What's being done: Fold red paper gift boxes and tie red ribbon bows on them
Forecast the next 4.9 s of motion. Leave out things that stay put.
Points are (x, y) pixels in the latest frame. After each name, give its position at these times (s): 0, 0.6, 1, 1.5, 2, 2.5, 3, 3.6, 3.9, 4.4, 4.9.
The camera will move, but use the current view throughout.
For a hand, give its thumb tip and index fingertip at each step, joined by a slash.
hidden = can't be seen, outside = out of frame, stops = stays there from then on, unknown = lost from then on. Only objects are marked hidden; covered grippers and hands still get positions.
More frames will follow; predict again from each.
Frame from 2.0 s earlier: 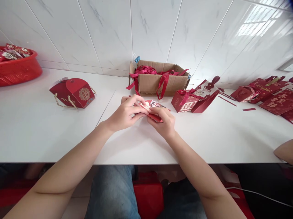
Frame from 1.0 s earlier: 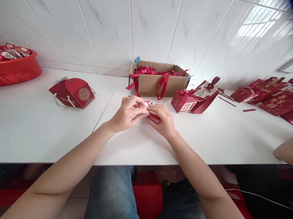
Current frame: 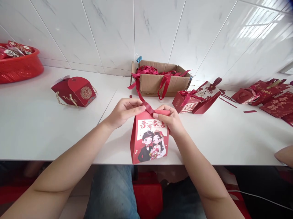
red gift box with cartoon wedding couple: (150, 136) (149, 132) (153, 124) (155, 121) (157, 121) (154, 113) (176, 104) (198, 96) (202, 95) stops
red gift box with gold rope handles: (75, 91) (75, 91) (75, 91) (75, 91) (75, 91) (75, 91) (75, 91) (75, 91) (75, 91) (80, 92) (107, 88)
red gift box with bow and white label: (186, 102) (186, 102) (186, 102) (186, 102) (186, 102) (186, 102) (196, 100) (214, 102) (219, 102) stops
red and white floral gift box: (206, 98) (206, 98) (206, 98) (206, 98) (206, 98) (206, 98) (206, 98) (229, 97) (234, 97) (237, 97) (237, 97)
left hand: (146, 108)/(147, 110) (150, 107)/(149, 110) (157, 117)/(155, 109) (156, 115)/(154, 107) (156, 115)/(154, 107) (152, 110)/(148, 102) (141, 103)/(136, 92) (139, 106)/(136, 95) (136, 101)/(127, 86) (94, 88)/(62, 84) (117, 95)/(96, 78)
right hand: (153, 114)/(158, 115) (154, 110)/(157, 110) (163, 104)/(164, 104) (160, 105)/(162, 107) (162, 104)/(167, 107) (155, 111)/(161, 104) (176, 110)/(180, 102) (195, 102)/(206, 101) (197, 101)/(209, 101) (208, 103)/(213, 102) (158, 109)/(159, 101)

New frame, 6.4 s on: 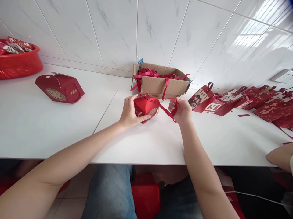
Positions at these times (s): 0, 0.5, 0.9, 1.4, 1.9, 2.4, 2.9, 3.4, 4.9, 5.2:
red gift box with gold rope handles: (146, 108) (147, 109) (148, 109) (148, 108) (148, 109) (146, 110) (148, 111) (149, 114) stops
red satin ribbon: (168, 112) (155, 116) (153, 113) (154, 118) (159, 107) (163, 113) (163, 116) (163, 118) (162, 120) (162, 119)
left hand: (149, 117)/(138, 95) (145, 111)/(146, 113) (142, 111)/(141, 116) (146, 113)/(144, 118) (144, 110)/(141, 115) (150, 114)/(146, 103) (150, 116)/(148, 105) (151, 122)/(152, 109) stops
right hand: (177, 100)/(178, 104) (160, 115)/(162, 116) (160, 114)/(162, 115) (147, 121)/(148, 113) (148, 116)/(146, 117) (162, 105)/(162, 107) (161, 108)/(162, 110) (161, 109)/(163, 112) (157, 110)/(156, 105) (158, 109)/(158, 107)

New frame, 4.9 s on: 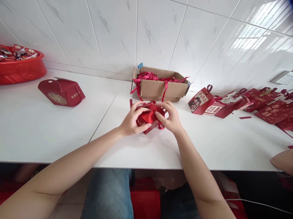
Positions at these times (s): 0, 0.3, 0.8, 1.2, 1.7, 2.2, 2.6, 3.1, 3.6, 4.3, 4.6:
red gift box with gold rope handles: (148, 117) (148, 117) (147, 116) (147, 116) (147, 117) (148, 119) (147, 121) (147, 125) (146, 126) (147, 129) (146, 130)
red satin ribbon: (161, 123) (161, 122) (160, 123) (162, 122) (162, 122) (160, 121) (159, 116) (153, 110) (150, 110) (151, 116) (151, 115)
left hand: (150, 125)/(150, 112) (151, 125)/(151, 112) (148, 120)/(147, 109) (147, 119)/(146, 109) (149, 124)/(149, 110) (147, 122)/(152, 111) (146, 117)/(152, 114) (143, 113)/(147, 113) (138, 107)/(142, 105) (141, 107)/(140, 110) (140, 108)/(140, 110)
right hand: (157, 113)/(155, 108) (158, 112)/(158, 110) (153, 114)/(152, 112) (159, 107)/(162, 106) (158, 109)/(167, 111) (155, 112)/(158, 106) (153, 115)/(155, 114) (152, 118)/(155, 119) (152, 125)/(145, 117) (152, 115)/(148, 114) (152, 115)/(148, 116)

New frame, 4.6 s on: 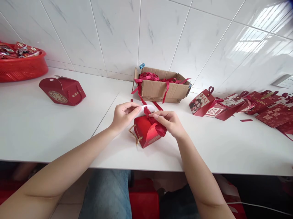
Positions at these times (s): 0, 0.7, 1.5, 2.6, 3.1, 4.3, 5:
red gift box with gold rope handles: (147, 131) (147, 131) (144, 114) (154, 112) stops
red satin ribbon: (152, 116) (153, 119) (154, 110) (151, 94) (151, 94) (167, 97) (172, 86)
left hand: (141, 108)/(141, 110) (144, 110)/(149, 109) (141, 61)/(146, 63) (126, 45)/(135, 38) (127, 45)/(135, 39) (152, 39)/(156, 35) (165, 33)/(166, 15)
right hand: (153, 115)/(149, 116) (153, 116)/(149, 114) (157, 115)/(156, 105) (180, 108)/(185, 101) (191, 104)/(191, 99) (195, 59)/(191, 70) (190, 31)/(184, 48)

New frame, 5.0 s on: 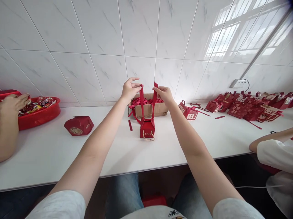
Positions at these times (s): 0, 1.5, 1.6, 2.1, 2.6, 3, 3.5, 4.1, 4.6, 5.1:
red satin ribbon: (152, 111) (145, 102) (145, 102) (148, 101) (149, 99) (150, 99) (150, 102) (150, 122) stops
left hand: (142, 88)/(140, 80) (149, 86)/(149, 77) (150, 87)/(149, 76) (148, 97)/(148, 78) (143, 85)/(145, 93) (152, 93)/(150, 94) (144, 97)/(143, 98) (126, 119)/(121, 116) (149, 127)/(149, 122) (146, 126)/(147, 123)
right hand: (153, 86)/(153, 91) (143, 91)/(147, 94) (143, 90)/(148, 94) (148, 90)/(147, 93) (148, 95)/(150, 99) (151, 95)/(146, 98) (157, 101)/(155, 103) (181, 122)/(181, 120) (152, 125)/(150, 123) (150, 123)/(149, 123)

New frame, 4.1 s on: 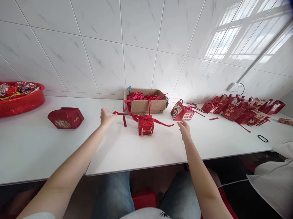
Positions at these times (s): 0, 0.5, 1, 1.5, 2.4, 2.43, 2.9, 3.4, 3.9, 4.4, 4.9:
red gift box with gold rope handles: (146, 125) (145, 125) (143, 119) (144, 117) (145, 116) (145, 115) (145, 119) (145, 118) (143, 119) stops
left hand: (120, 114)/(114, 111) (145, 124)/(145, 120) (141, 124)/(143, 120) (140, 120)/(139, 120) (139, 121)/(138, 122) stops
right hand: (178, 121)/(178, 119) (148, 123)/(146, 121) (146, 120)/(145, 120) (147, 120)/(149, 120) (155, 119)/(156, 122) (158, 120)/(159, 123) (186, 119)/(187, 117) unknown

